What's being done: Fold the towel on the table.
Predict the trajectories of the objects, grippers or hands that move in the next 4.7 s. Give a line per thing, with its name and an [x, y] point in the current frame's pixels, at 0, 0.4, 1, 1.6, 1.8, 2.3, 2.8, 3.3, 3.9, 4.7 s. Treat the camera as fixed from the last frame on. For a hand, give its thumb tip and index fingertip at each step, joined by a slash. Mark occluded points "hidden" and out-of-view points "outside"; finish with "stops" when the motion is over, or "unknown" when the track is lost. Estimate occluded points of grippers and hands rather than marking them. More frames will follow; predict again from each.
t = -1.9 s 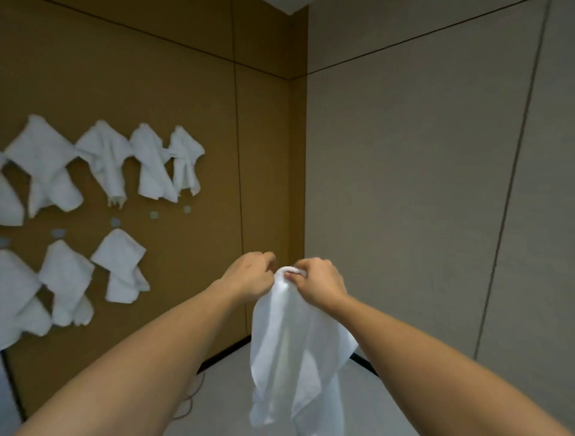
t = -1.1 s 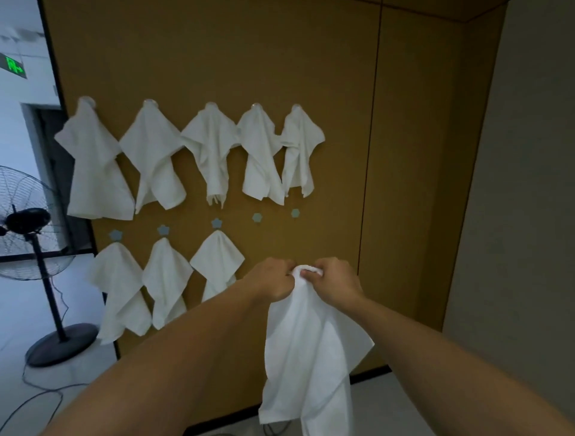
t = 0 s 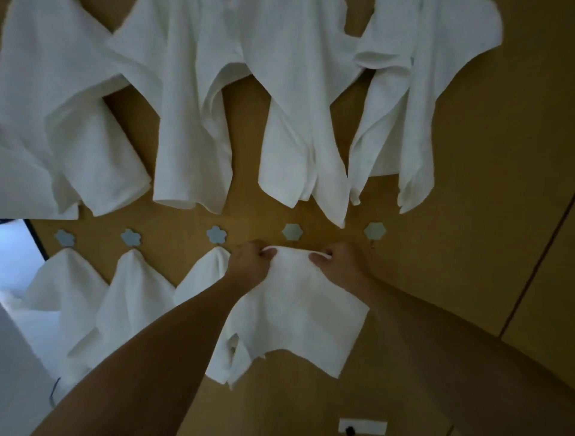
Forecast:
white towel: [292, 310] [294, 296] [292, 304] [293, 314] [296, 315] [292, 316] hidden hidden hidden hidden
left hand: [271, 245]/[268, 253] [282, 241]/[287, 233] [287, 250]/[290, 248] [279, 266]/[282, 249] [276, 279]/[271, 259] [156, 350]/[153, 323] unknown
right hand: [311, 255]/[326, 267] [310, 251]/[307, 243] [301, 262]/[299, 252] [301, 277]/[299, 255] [305, 288]/[303, 262] [190, 350]/[193, 309] unknown

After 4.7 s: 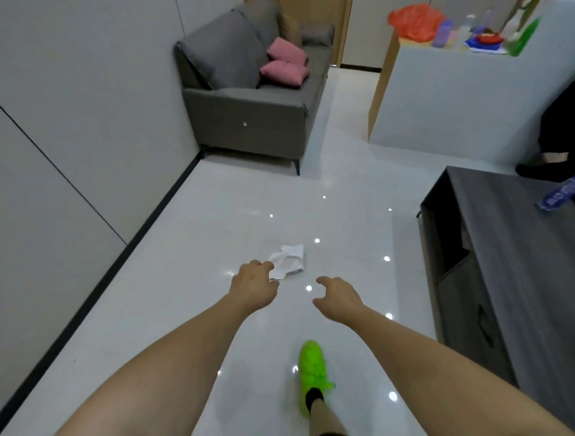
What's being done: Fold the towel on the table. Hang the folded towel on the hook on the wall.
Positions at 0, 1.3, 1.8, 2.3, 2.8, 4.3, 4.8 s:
white towel: [287, 261] [287, 261] [280, 218] [295, 133] [298, 155] outside outside
left hand: [276, 279]/[271, 265] [267, 245]/[266, 244] [278, 213]/[277, 212] [281, 129]/[282, 118] [287, 72]/[283, 82] outside outside
right hand: [315, 300]/[319, 279] [282, 246]/[286, 249] [289, 203]/[290, 203] [306, 104]/[302, 101] [355, 76]/[356, 73] outside outside

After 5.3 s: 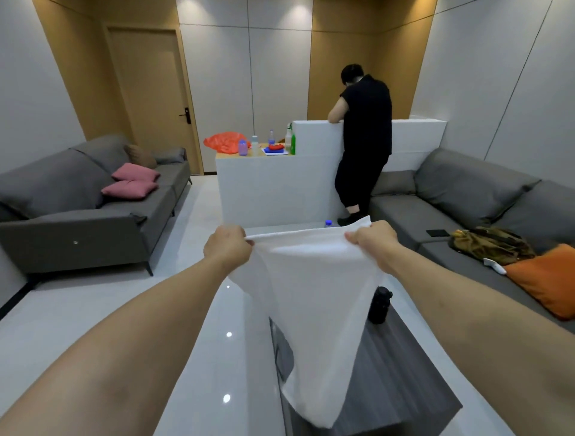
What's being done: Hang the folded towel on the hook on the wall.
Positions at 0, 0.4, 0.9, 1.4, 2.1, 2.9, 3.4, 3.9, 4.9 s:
white towel: [314, 310] [316, 275] [309, 212] [318, 173] [321, 304] [326, 310] [320, 323] [318, 323] [317, 318]
left hand: [247, 240]/[242, 247] [266, 225]/[265, 231] [274, 165]/[275, 169] [280, 172]/[283, 175] [296, 358]/[295, 360] [293, 293]/[293, 297] [284, 291]/[284, 294] [284, 288]/[282, 292] [315, 355]/[314, 353]
right hand: [349, 232]/[353, 235] [343, 219]/[347, 222] [336, 157]/[336, 162] [349, 166]/[349, 168] [366, 346]/[368, 350] [356, 295]/[357, 300] [340, 289]/[339, 291] [339, 288]/[341, 291] [325, 364]/[324, 355]

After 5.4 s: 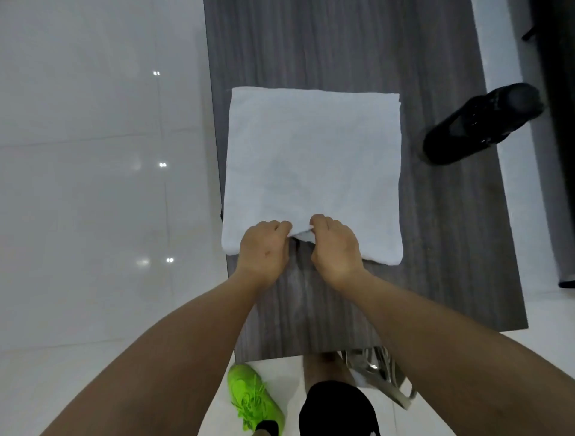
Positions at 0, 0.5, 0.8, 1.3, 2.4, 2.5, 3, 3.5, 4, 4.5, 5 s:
white towel: [313, 173] [268, 222] hidden hidden hidden hidden hidden hidden hidden hidden hidden
left hand: [280, 241]/[283, 238] [219, 181]/[225, 192] unknown
right hand: [324, 247]/[316, 231] [270, 184]/[293, 180] unknown

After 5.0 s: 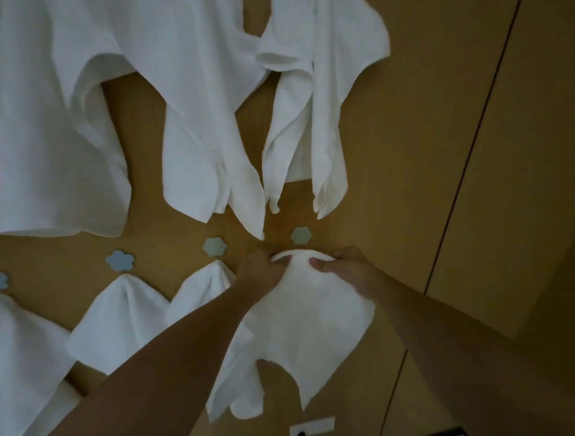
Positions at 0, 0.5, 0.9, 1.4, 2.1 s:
white towel: [301, 324] [304, 314] [310, 317] [319, 320] [317, 324]
left hand: [283, 253]/[283, 254] [292, 246]/[288, 263] [291, 264]/[293, 254] [300, 257]/[297, 255] [299, 270]/[291, 256]
right hand: [309, 261]/[317, 264] [315, 251]/[307, 249] [315, 263]/[305, 252] [306, 261]/[298, 265] [320, 277]/[313, 261]

